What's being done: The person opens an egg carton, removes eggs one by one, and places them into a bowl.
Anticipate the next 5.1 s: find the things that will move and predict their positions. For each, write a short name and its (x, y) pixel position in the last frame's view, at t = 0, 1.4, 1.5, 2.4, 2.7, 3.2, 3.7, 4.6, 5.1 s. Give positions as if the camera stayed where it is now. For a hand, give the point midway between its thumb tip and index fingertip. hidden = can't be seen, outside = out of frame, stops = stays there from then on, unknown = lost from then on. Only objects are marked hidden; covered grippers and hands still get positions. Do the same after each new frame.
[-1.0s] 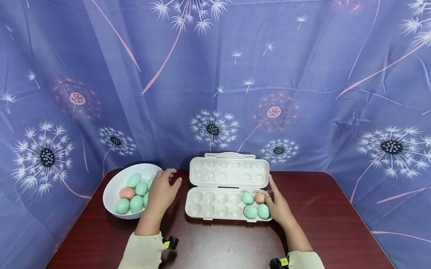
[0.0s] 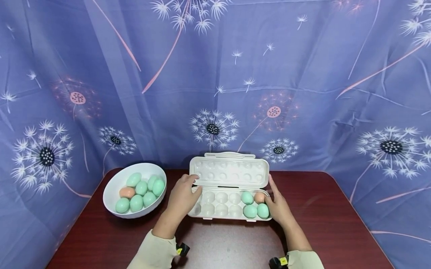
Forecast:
left hand: (202, 183) (235, 201) (237, 202) (247, 207) (250, 209) (252, 210) (257, 209) stops

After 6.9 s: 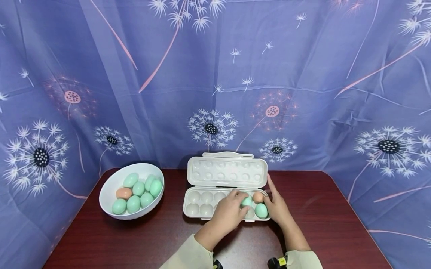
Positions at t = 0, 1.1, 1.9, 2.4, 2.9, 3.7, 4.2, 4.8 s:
mint green egg: (246, 203) (238, 193) (230, 187) (218, 183) (205, 179) (183, 174) (171, 173) (160, 174)
left hand: (251, 202) (243, 191) (235, 185) (224, 181) (210, 178) (187, 171) (174, 169) (162, 169)

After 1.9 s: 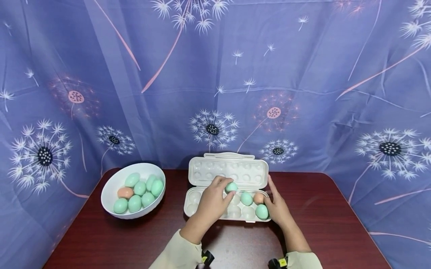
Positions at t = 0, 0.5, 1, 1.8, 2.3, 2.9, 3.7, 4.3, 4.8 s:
mint green egg: (231, 188) (219, 184) (207, 180) (184, 174) (172, 173) (161, 173) (157, 175) stops
left hand: (236, 186) (225, 182) (211, 179) (189, 171) (175, 169) (164, 169) (161, 171) (160, 173) (160, 175)

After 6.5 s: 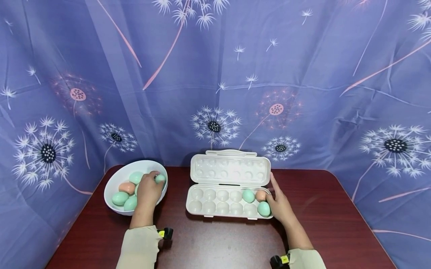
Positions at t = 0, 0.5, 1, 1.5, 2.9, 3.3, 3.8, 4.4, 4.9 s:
left hand: (162, 177) (162, 177) (162, 174) (168, 169) (210, 180) (221, 183) (236, 190) (248, 195) (253, 193)

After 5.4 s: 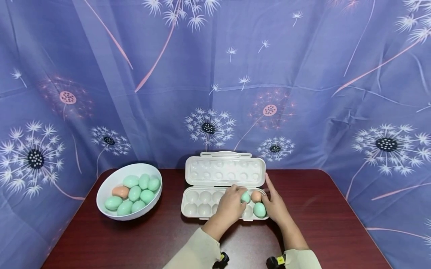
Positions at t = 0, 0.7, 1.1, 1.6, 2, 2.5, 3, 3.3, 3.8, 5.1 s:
mint green egg: (245, 197) (245, 196) (245, 197) (245, 197) (246, 195) (244, 194) (240, 190) (238, 187) (227, 184) (194, 175)
left hand: (249, 196) (248, 196) (248, 196) (248, 196) (249, 195) (248, 193) (244, 189) (241, 186) (231, 184) (197, 174)

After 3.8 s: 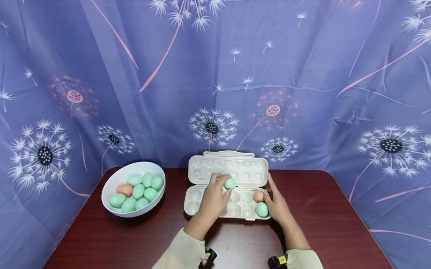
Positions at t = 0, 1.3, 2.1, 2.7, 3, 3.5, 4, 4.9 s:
mint green egg: (230, 184) (197, 174) (179, 168) (161, 167) (153, 168) (140, 174) (139, 180) (143, 180)
left hand: (234, 183) (200, 173) (182, 167) (164, 165) (154, 166) (141, 171) (142, 177) (146, 177)

